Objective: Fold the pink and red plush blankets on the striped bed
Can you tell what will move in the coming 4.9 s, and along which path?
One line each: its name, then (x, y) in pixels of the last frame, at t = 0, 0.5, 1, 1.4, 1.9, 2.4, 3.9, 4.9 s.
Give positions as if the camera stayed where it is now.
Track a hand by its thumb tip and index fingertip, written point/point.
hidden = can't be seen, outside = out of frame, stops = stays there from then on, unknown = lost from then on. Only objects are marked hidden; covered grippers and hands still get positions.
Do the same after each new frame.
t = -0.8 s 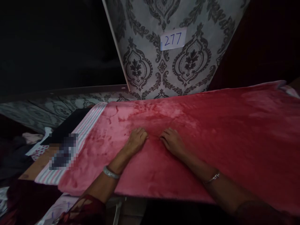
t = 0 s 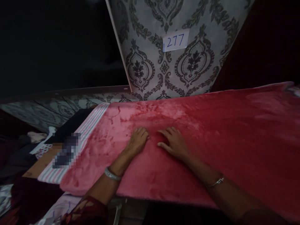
pink-red plush blanket: (182, 145) (184, 145) (183, 145) (180, 144) (177, 144) (179, 146) (184, 146) (197, 153)
left hand: (149, 136)/(149, 137) (150, 137)/(148, 139) (152, 140)/(150, 141) (123, 143)/(125, 143) (98, 141)/(95, 139) (92, 136)/(95, 133) (93, 136)/(95, 136) (149, 126)/(147, 128)
right hand: (159, 141)/(158, 133) (160, 138)/(158, 134) (154, 138)/(155, 142) (155, 139)/(155, 142) (155, 140)/(155, 142) (157, 137)/(156, 139) (158, 137)/(156, 140) (193, 133)/(191, 128)

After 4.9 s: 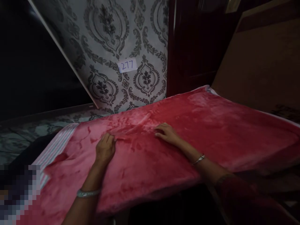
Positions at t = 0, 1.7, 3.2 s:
pink-red plush blanket: (157, 150) (151, 149) (151, 144)
left hand: (116, 138)/(116, 140) (117, 140)/(119, 138) (155, 129)/(154, 132)

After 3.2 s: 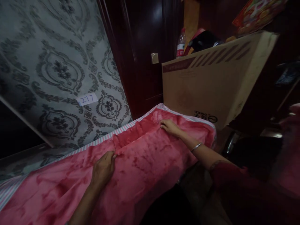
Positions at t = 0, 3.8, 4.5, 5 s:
pink-red plush blanket: (112, 172) (113, 152) (128, 154) (119, 160)
left hand: (114, 156)/(115, 159) (74, 128)/(65, 134) (107, 137)/(104, 140) (107, 137)/(108, 136)
right hand: (161, 127)/(160, 129) (189, 84)/(186, 84) (164, 113)/(163, 111) (110, 139)/(103, 130)

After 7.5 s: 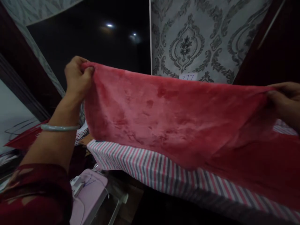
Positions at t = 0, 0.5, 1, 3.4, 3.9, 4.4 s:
pink-red plush blanket: (197, 125) (184, 141) (179, 140) (202, 144) (207, 148) (204, 151)
right hand: (264, 91)/(259, 88) (198, 112)/(197, 113) (189, 114)/(188, 115) (238, 166)/(232, 155) outside unknown

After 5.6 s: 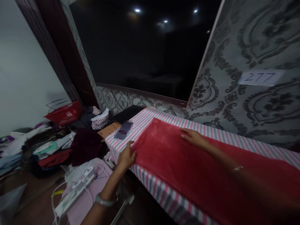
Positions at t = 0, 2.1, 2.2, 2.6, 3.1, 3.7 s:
pink-red plush blanket: (220, 175) (219, 175) (224, 179) (294, 218) (298, 209) (282, 210)
left hand: (135, 152)/(133, 142) (131, 139)/(129, 135) (131, 139)/(129, 135) (131, 138)/(130, 134) (129, 137)/(129, 134) (128, 138)/(128, 134)

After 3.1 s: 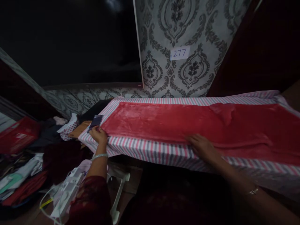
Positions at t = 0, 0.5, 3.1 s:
pink-red plush blanket: (195, 125) (191, 129) (164, 119)
left hand: (100, 130)/(100, 128) (100, 131)/(99, 129) (153, 127)/(153, 121)
right hand: (194, 144)/(182, 137) (191, 147)/(184, 142) (185, 140)/(178, 133)

